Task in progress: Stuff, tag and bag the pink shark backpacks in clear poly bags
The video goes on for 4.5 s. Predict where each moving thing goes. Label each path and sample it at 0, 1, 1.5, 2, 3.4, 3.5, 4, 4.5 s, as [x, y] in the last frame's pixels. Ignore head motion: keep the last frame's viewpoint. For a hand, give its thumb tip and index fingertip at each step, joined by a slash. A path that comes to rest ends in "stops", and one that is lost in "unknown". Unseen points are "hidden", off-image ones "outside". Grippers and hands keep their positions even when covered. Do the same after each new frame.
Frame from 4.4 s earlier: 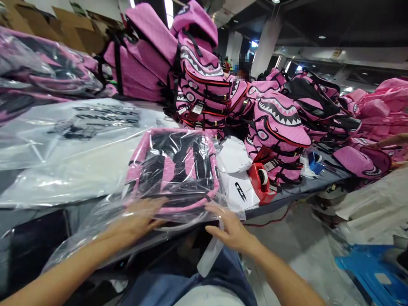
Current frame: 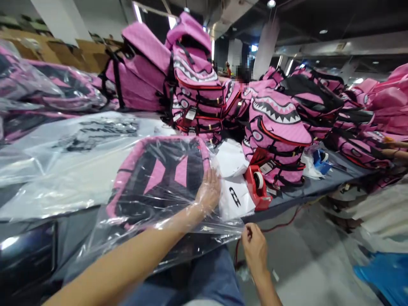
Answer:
pink backpack with black back panel: [163, 180] [161, 179] [158, 188] [171, 185] [167, 188] [169, 189] [167, 186] [165, 188]
clear poly bag: [156, 204] [157, 207] [155, 223] [167, 213] [156, 204] [158, 203] [153, 207] [155, 205]
right hand: [244, 225]/[242, 233] [236, 238]/[246, 220] [249, 255]/[256, 273] [238, 228]/[243, 239] [240, 207]/[239, 212] [239, 206]/[238, 212] [240, 208]/[239, 215] [242, 209]/[239, 216]

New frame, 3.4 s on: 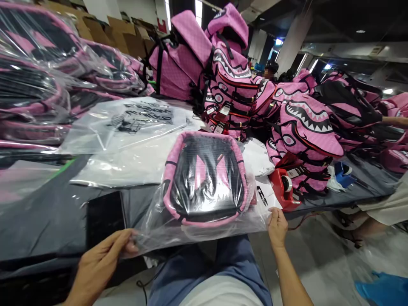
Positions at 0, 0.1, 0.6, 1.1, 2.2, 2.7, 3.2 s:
pink backpack with black back panel: [206, 180] [207, 181] [204, 178] [203, 180] [196, 179] [196, 178] [204, 176]
left hand: [128, 235]/[133, 235] [131, 224]/[133, 223] [209, 226]/[205, 220] [204, 222]/[205, 223] [208, 209]/[206, 212] [208, 209]/[206, 213] [211, 205]/[207, 215]
right hand: [275, 208]/[269, 212] [274, 207]/[267, 212] [275, 209]/[268, 215] [275, 210]/[268, 216] [293, 195]/[293, 201] [295, 208]/[299, 219] [229, 231]/[234, 228]

